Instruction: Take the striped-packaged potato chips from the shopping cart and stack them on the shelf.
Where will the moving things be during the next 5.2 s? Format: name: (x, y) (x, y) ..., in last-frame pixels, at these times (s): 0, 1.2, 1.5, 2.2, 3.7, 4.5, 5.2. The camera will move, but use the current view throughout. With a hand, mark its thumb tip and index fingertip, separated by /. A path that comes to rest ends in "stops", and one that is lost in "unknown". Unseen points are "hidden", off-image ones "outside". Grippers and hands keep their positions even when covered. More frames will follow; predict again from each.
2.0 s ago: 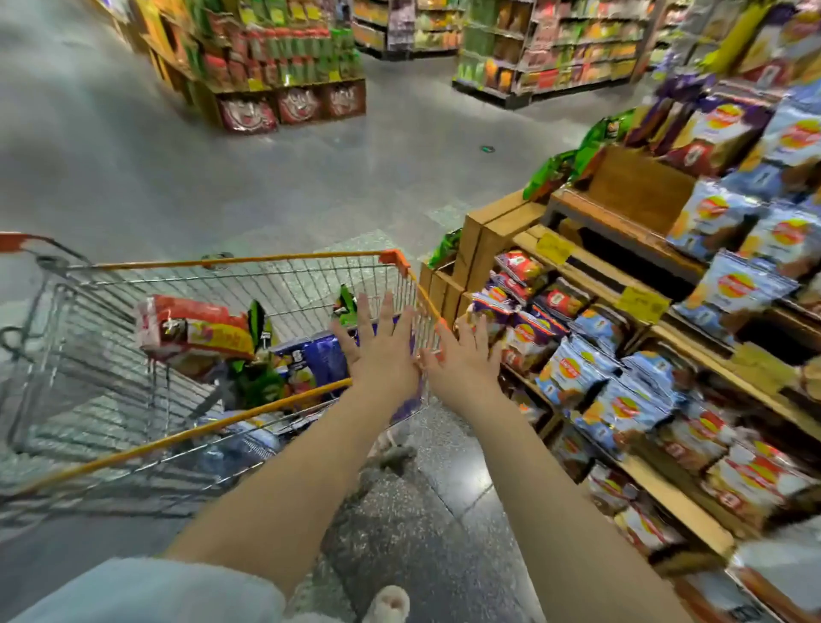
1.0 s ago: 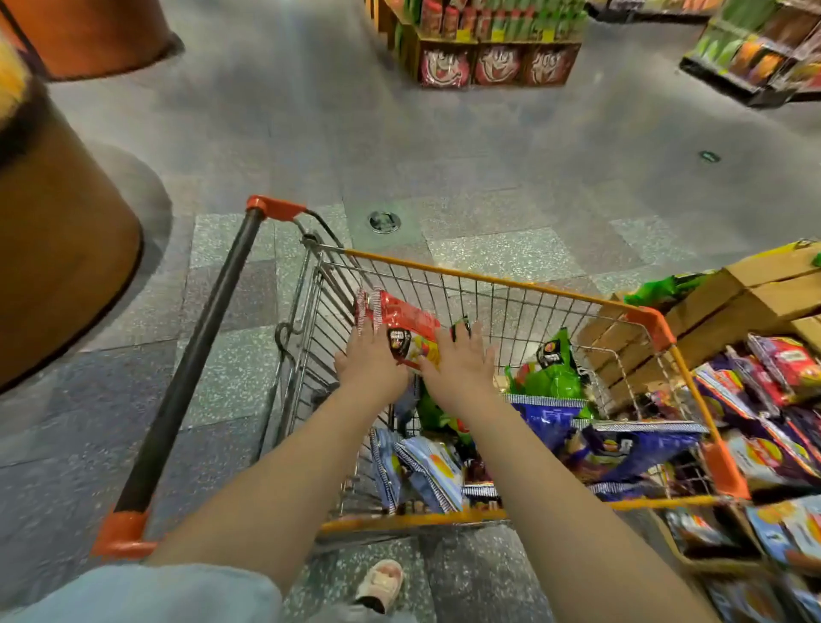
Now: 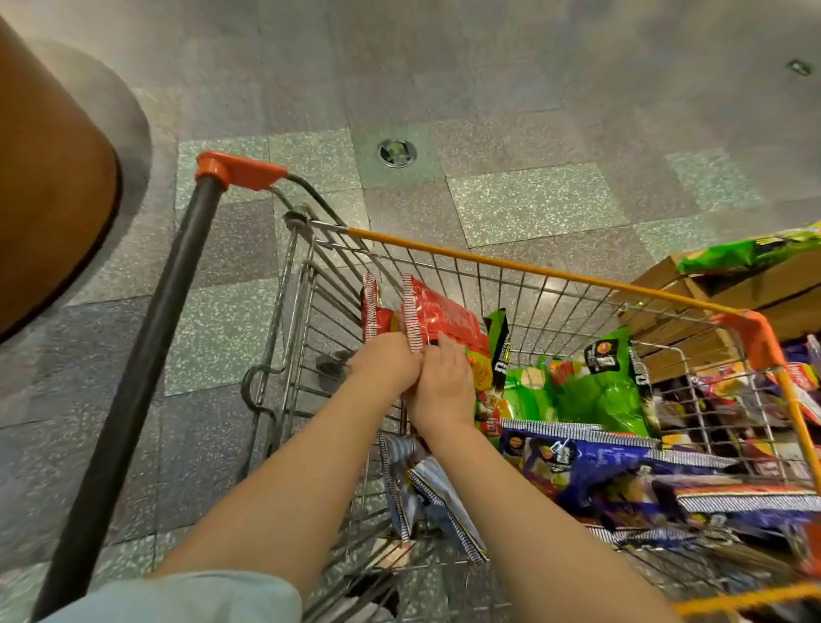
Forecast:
red and white Lay's chip bag: (449, 334) outside outside hidden outside outside outside
left hand: (418, 346)/(403, 356) outside outside unknown
right hand: (417, 375)/(427, 341) outside unknown

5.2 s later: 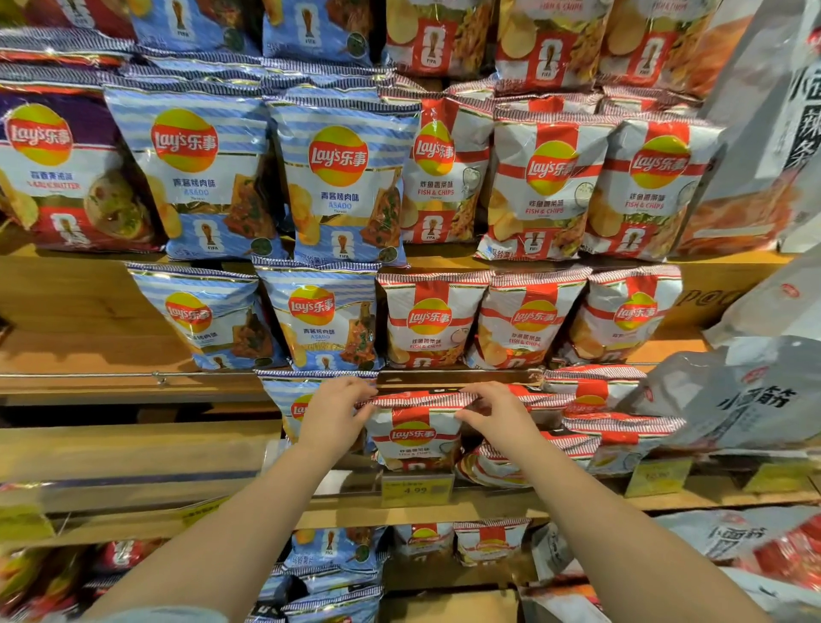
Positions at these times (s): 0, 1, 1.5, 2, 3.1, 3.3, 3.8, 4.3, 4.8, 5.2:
red and white Lay's chip bag: (417, 433) (399, 426) (400, 413) (404, 411) (408, 413) (405, 413) (406, 421) (419, 412) stops
blue striped Lay's chip bag: (298, 403) (309, 417) (278, 412) stops
left hand: (376, 398)/(373, 382) (274, 387)/(284, 386) (323, 416)/(321, 362) (370, 403)/(371, 361) (334, 447)/(383, 380) (334, 417)/(364, 394) (340, 409)/(359, 393) (371, 419)/(375, 380) (424, 432)/(435, 388) (465, 443)/(488, 418)
right hand: (455, 407)/(460, 383) (428, 382)/(422, 382) (429, 368)/(427, 369) (430, 367)/(429, 362) (444, 394)/(438, 364) (446, 386)/(441, 379) (451, 382)/(445, 380) (462, 364)/(458, 365) (491, 371)/(495, 346) (520, 483)/(525, 444)

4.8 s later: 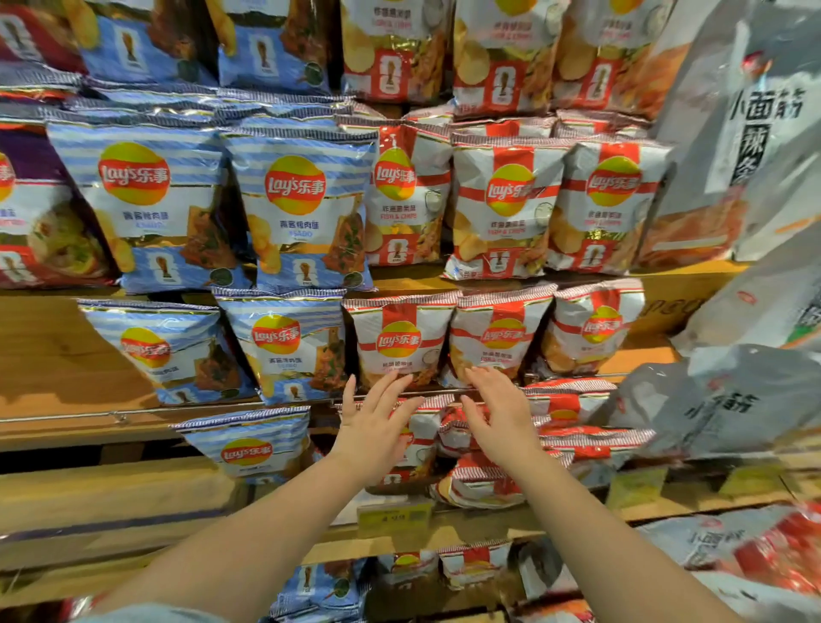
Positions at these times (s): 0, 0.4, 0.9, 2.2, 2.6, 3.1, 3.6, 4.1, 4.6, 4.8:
red and white Lay's chip bag: (459, 430) (459, 430) (520, 428) (493, 411) (482, 424) hidden hidden hidden hidden hidden
left hand: (398, 458)/(407, 412) (440, 467)/(463, 439) (492, 414)/(492, 400) (488, 397)/(489, 367) (472, 420)/(478, 371) (418, 503)/(410, 420) outside unknown
right hand: (462, 392)/(466, 366) (495, 506)/(499, 465) (521, 470)/(504, 462) (505, 433)/(498, 412) (497, 468)/(502, 415) (444, 493)/(458, 427) outside unknown

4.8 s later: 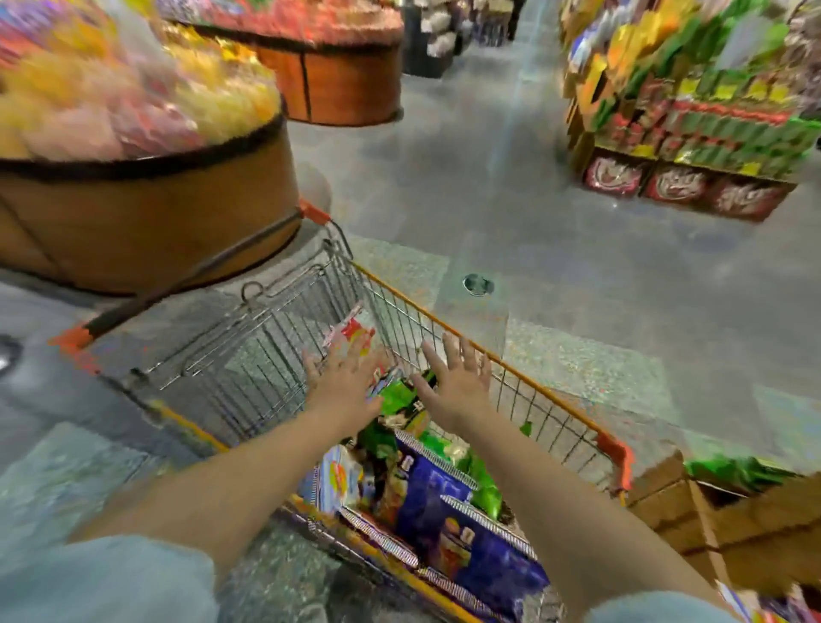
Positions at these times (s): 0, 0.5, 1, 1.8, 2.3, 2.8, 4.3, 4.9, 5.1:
red and white Lay's chip bag: (355, 339) (355, 339) (362, 341) (415, 388) (617, 592) outside hidden hidden hidden
left hand: (384, 389)/(378, 339) (329, 341)/(328, 334) (352, 335)/(341, 347) (404, 335)/(399, 337) (622, 535)/(627, 530) outside unknown
right hand: (413, 371)/(423, 338) (363, 329)/(374, 307) (365, 334)/(379, 313) (451, 364)/(455, 367) outside/(725, 618) unknown

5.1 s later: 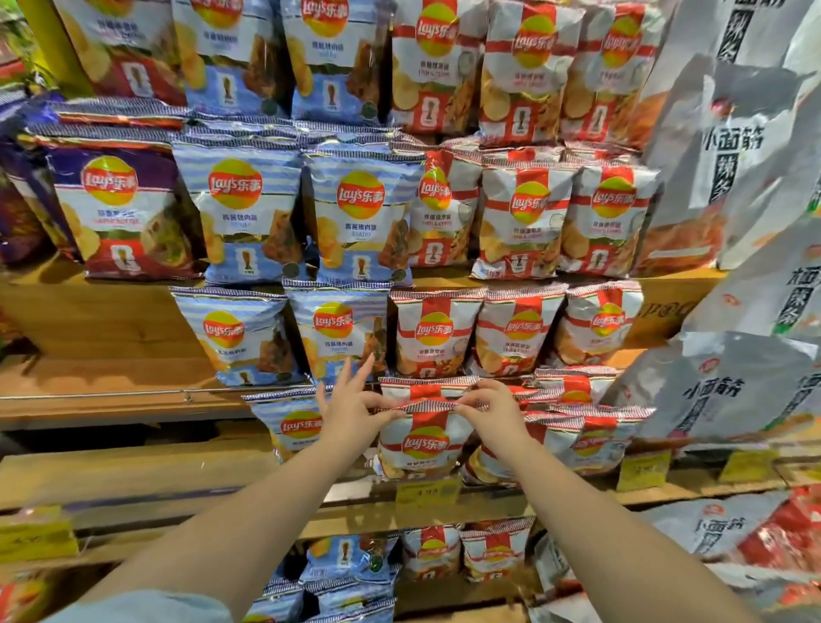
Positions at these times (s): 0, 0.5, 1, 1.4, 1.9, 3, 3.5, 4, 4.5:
left hand: (406, 405)/(405, 406) (407, 396)/(403, 396) (391, 417)/(384, 422) (408, 423)/(393, 364) (397, 451)/(379, 380) outside unknown
right hand: (456, 403)/(455, 404) (460, 417)/(463, 417) (444, 414)/(441, 404) (433, 419)/(439, 373) (431, 437)/(447, 385) outside unknown

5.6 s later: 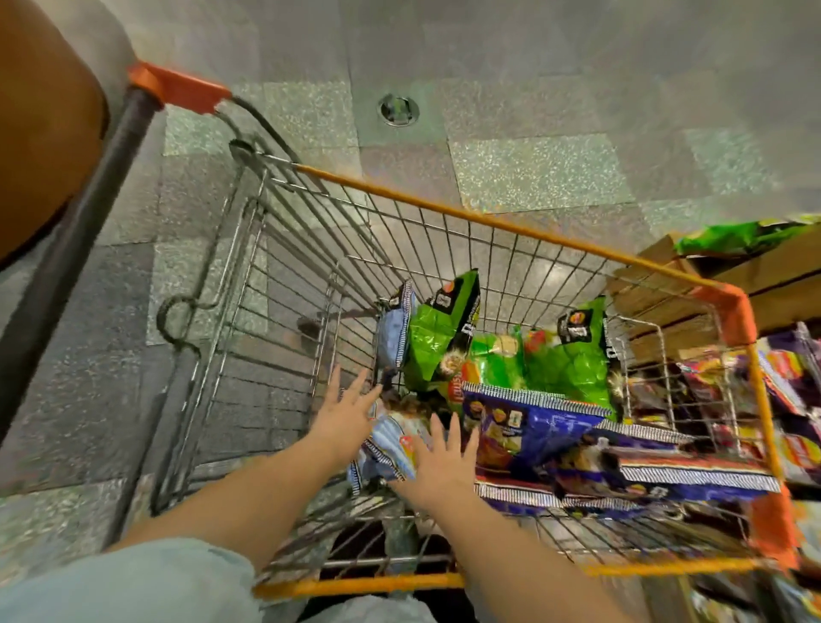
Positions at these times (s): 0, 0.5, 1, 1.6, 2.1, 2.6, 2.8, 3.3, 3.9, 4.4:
blue striped Lay's chip bag: (395, 447) (401, 448) (405, 452) (398, 410) (414, 383) (560, 451) (650, 535) outside outside outside
left hand: (358, 433)/(375, 414) (350, 423)/(366, 412) (354, 424)/(373, 407) (403, 380)/(399, 375) (423, 342)/(418, 337) (592, 412)/(600, 447) (702, 485)/(677, 481) outside outside outside
right hand: (389, 477)/(411, 431) (399, 482)/(418, 427) (405, 487)/(424, 427) (428, 447)/(445, 397) (487, 423)/(500, 384) (721, 509)/(697, 483) outside outside outside outside

